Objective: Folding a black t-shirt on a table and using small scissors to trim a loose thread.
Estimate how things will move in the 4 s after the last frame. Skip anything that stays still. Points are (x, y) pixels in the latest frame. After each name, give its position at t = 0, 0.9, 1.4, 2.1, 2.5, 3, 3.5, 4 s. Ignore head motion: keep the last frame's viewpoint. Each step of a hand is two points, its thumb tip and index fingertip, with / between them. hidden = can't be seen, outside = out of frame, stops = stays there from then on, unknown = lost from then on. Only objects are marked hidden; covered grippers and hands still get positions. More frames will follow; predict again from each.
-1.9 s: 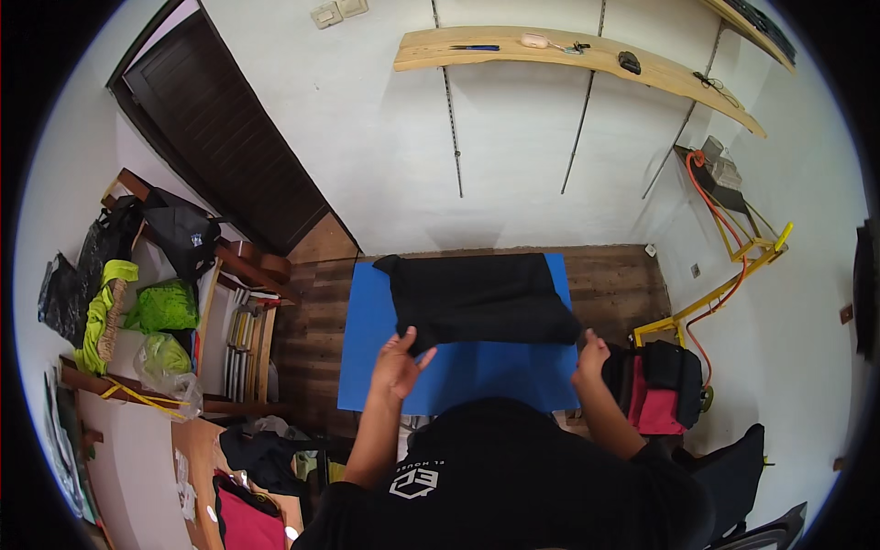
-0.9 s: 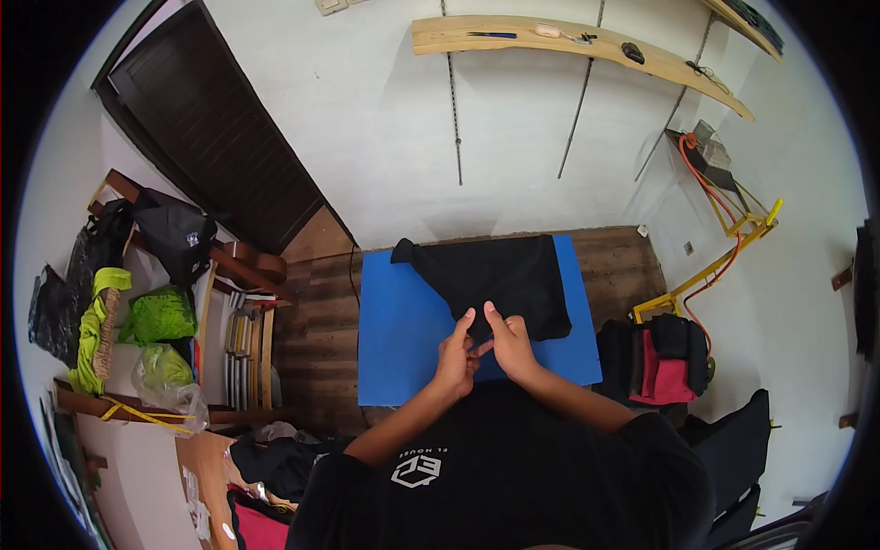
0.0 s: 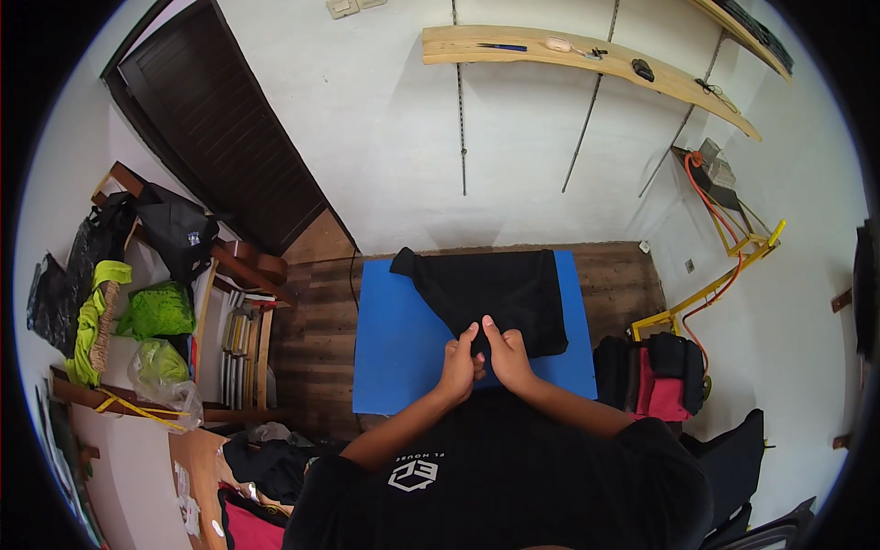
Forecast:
left hand: (469, 322)/(476, 355) (473, 327)/(473, 360) (469, 319)/(486, 344) (468, 324)/(460, 357) (477, 328)/(482, 346) (471, 326)/(488, 344) (478, 331)/(493, 357) (479, 331)/(493, 361)
right hand: (485, 317)/(490, 357) (481, 322)/(488, 356) (483, 319)/(485, 346) (478, 314)/(478, 336) (500, 305)/(499, 341) (483, 324)/(489, 354) (490, 315)/(498, 345) (501, 307)/(498, 331)

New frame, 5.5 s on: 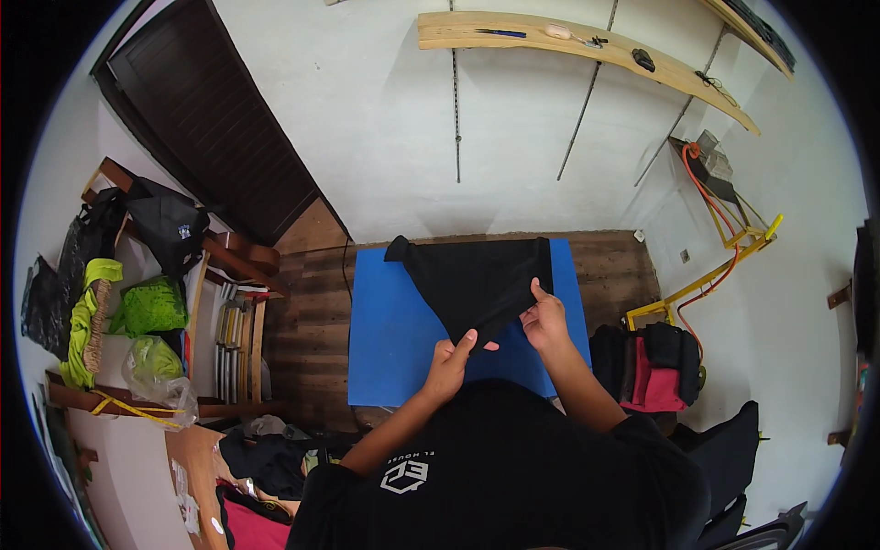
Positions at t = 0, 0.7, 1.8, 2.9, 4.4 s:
black t-shirt: (474, 283) (481, 282) (485, 285) (467, 297) (463, 304)
left hand: (470, 328)/(457, 370) (477, 338)/(492, 361) (477, 356)/(493, 365) (426, 370)/(439, 397) (418, 375)/(428, 397)
right hand: (535, 275)/(526, 283) (554, 259)/(545, 269) (573, 250)/(561, 257) (581, 273)/(567, 273) (582, 271)/(573, 281)

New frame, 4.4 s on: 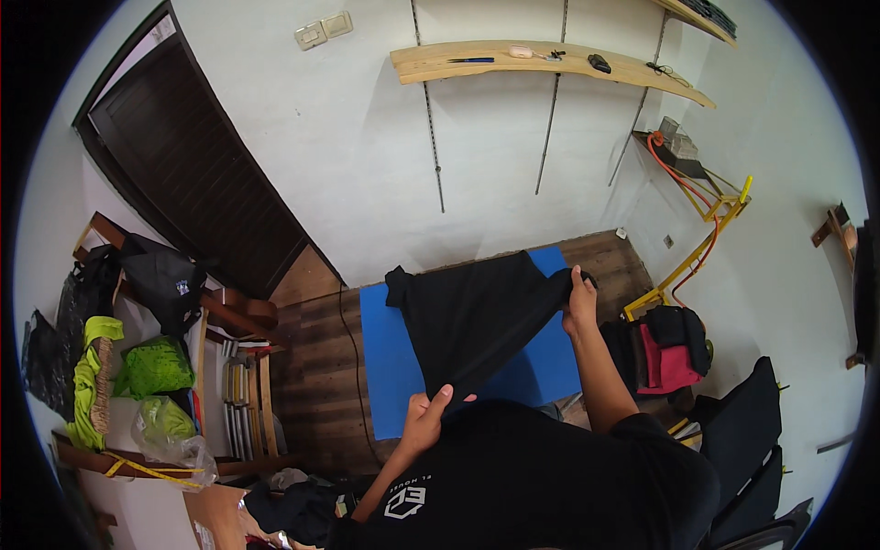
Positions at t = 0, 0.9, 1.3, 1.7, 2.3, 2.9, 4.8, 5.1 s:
black t-shirt: (474, 313) (477, 314) (474, 312) (471, 309) (470, 304) (468, 303) (464, 348) (470, 336)
left hand: (446, 385)/(458, 406) (437, 383)/(443, 409) (434, 384)/(451, 383) (417, 383)/(436, 380) (391, 386)/(410, 385) (361, 379)/(374, 383) (317, 366)/(301, 361) (319, 355)/(302, 349)
right hand: (576, 266)/(570, 276) (582, 257)/(563, 276) (577, 253)/(573, 274) (576, 251)/(573, 262) (582, 250)/(580, 262) (592, 247)/(590, 254) (646, 263)/(647, 248) (634, 245)/(649, 243)

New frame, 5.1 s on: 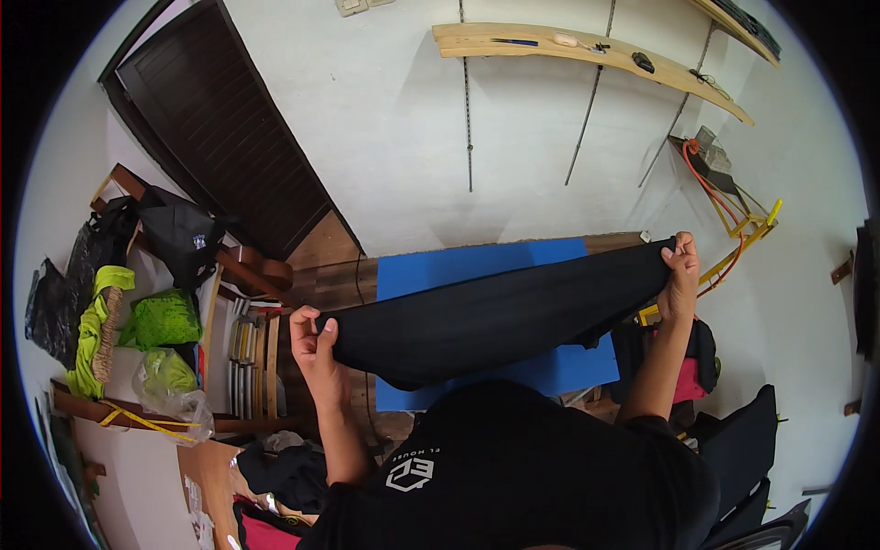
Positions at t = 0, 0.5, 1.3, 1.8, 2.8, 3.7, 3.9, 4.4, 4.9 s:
black t-shirt: (488, 319) (479, 326) (493, 317) (489, 309) (577, 266) (516, 292) (505, 288) (501, 281) (517, 288)
small blue-handled scissors: (517, 41) (517, 41) (517, 41) (517, 41) (517, 41) (517, 41) (517, 41) (506, 38) (587, 244)
left hand: (331, 322)/(314, 315) (325, 321)/(314, 313) (328, 317)/(319, 307) (337, 300)/(340, 284) (510, 249)/(518, 237) (459, 266)/(488, 256) (441, 266)/(473, 253) (453, 271)/(476, 251) (477, 276)/(493, 255)
right hand: (662, 249)/(677, 250) (656, 251)/(659, 244) (677, 255)/(678, 258) (664, 246)/(668, 250) (698, 211)/(687, 229) (561, 138)/(565, 136) (522, 58)/(523, 43) (512, 48)/(518, 43) (571, 249)/(569, 242)

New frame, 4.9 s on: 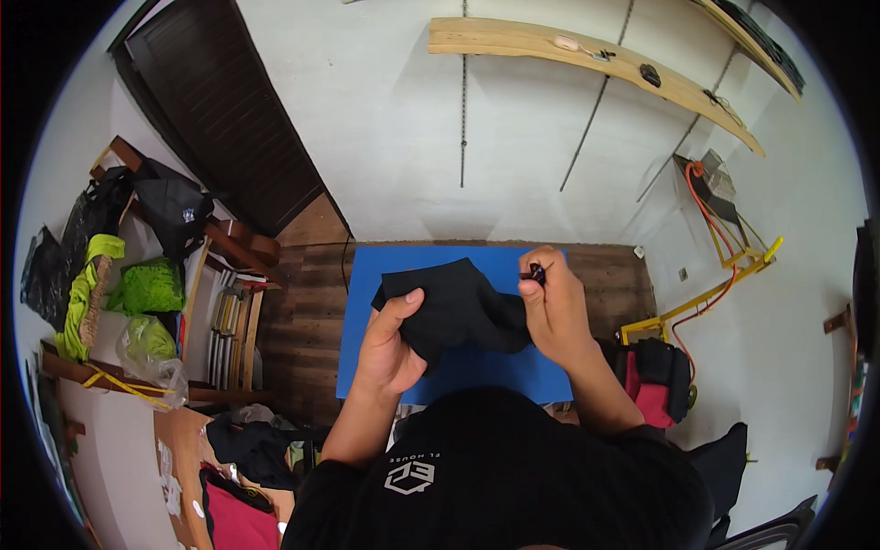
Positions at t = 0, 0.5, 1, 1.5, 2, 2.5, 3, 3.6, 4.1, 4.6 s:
black t-shirt: (457, 309) (453, 319) (458, 314) (464, 314) (466, 313) (466, 312) (467, 317) stops
small blue-handled scissors: (533, 274) (500, 298) (521, 289) (510, 291) (512, 293) (512, 293) (513, 298) stops
left hand: (415, 293)/(437, 272) (425, 306)/(444, 283) (425, 302)/(445, 278) (432, 303)/(449, 276) (436, 301)/(454, 272) (436, 302)/(451, 274) (436, 307)/(449, 277) stops
right hand: (519, 276)/(522, 266) (480, 315)/(506, 297) (504, 301)/(519, 297) (493, 305)/(513, 296) (494, 308)/(515, 297) (495, 306)/(515, 299) (495, 310)/(516, 304) (500, 313)/(519, 310) (496, 316)/(518, 307) (494, 316)/(516, 306)

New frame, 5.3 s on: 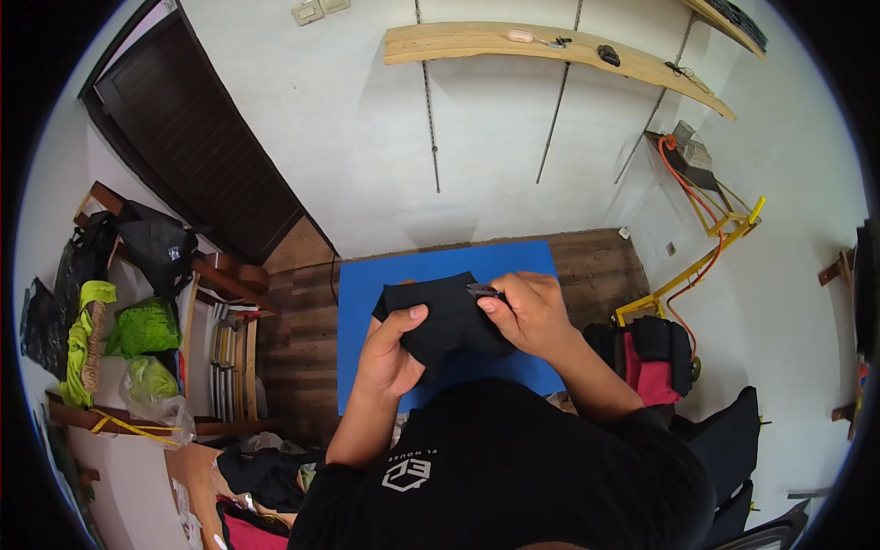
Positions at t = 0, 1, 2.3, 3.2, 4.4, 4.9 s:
black t-shirt: (448, 318) (460, 330) (463, 341) (506, 354) (420, 330) (408, 332)
small blue-handled scissors: (485, 290) (522, 262) (528, 316) (613, 345) (593, 249) (609, 240)
left hand: (418, 308)/(426, 285) (433, 307)/(436, 296) (433, 355)/(419, 342) (413, 415)/(382, 366) (242, 317)/(238, 312) (224, 321)/(225, 318)
right hand: (471, 306)/(493, 296) (489, 281)/(508, 278) (496, 346)/(526, 320) (607, 389)/(609, 349) (576, 283)/(592, 254) (583, 278)/(606, 251)

